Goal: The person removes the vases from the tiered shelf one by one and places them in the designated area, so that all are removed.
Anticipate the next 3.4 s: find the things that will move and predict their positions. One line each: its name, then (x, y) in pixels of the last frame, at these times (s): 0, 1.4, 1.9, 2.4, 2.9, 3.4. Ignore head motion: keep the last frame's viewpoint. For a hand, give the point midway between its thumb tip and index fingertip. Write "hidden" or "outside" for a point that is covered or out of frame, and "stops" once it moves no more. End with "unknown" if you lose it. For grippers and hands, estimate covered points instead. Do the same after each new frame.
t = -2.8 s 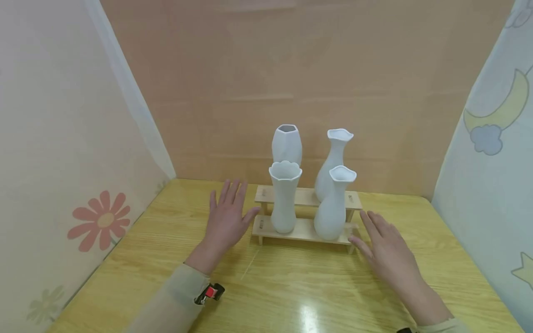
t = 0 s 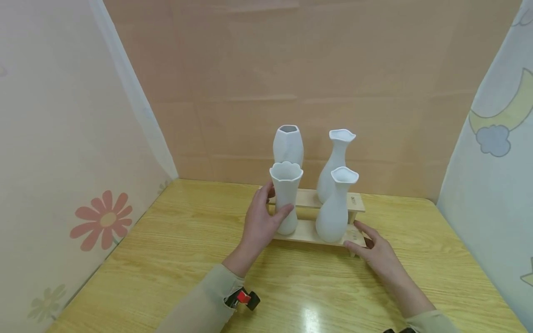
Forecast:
white vase with scalloped rim: (286, 197) (286, 197) (286, 196) (286, 197) (286, 197) (270, 197)
left hand: (288, 194) (292, 195) (292, 194) (291, 195) (291, 195) (274, 197)

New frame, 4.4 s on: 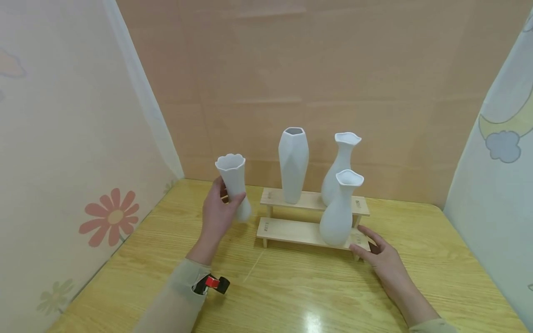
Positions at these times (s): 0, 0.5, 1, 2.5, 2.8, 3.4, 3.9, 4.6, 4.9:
white vase with scalloped rim: (236, 188) (229, 189) (225, 189) (232, 190) (232, 190) (232, 190) (233, 189) (240, 188) (240, 188)

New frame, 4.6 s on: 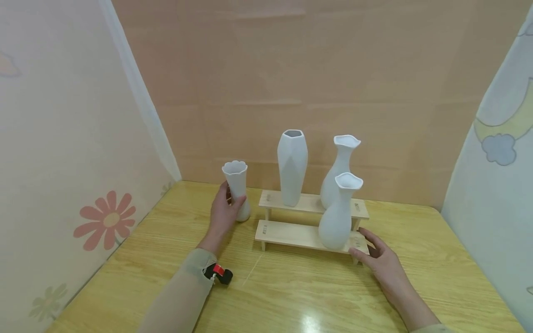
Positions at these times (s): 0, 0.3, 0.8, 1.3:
left hand: (241, 188) (235, 182) (229, 172) (264, 176)

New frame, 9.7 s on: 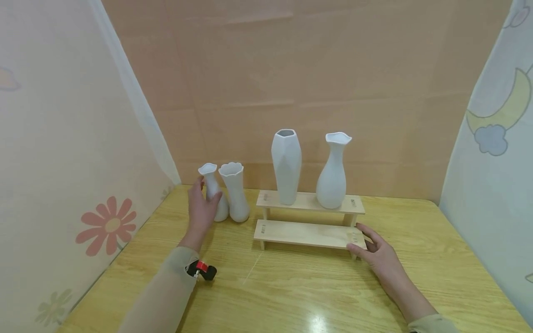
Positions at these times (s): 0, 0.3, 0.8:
left hand: (212, 184) (202, 171) (232, 159)

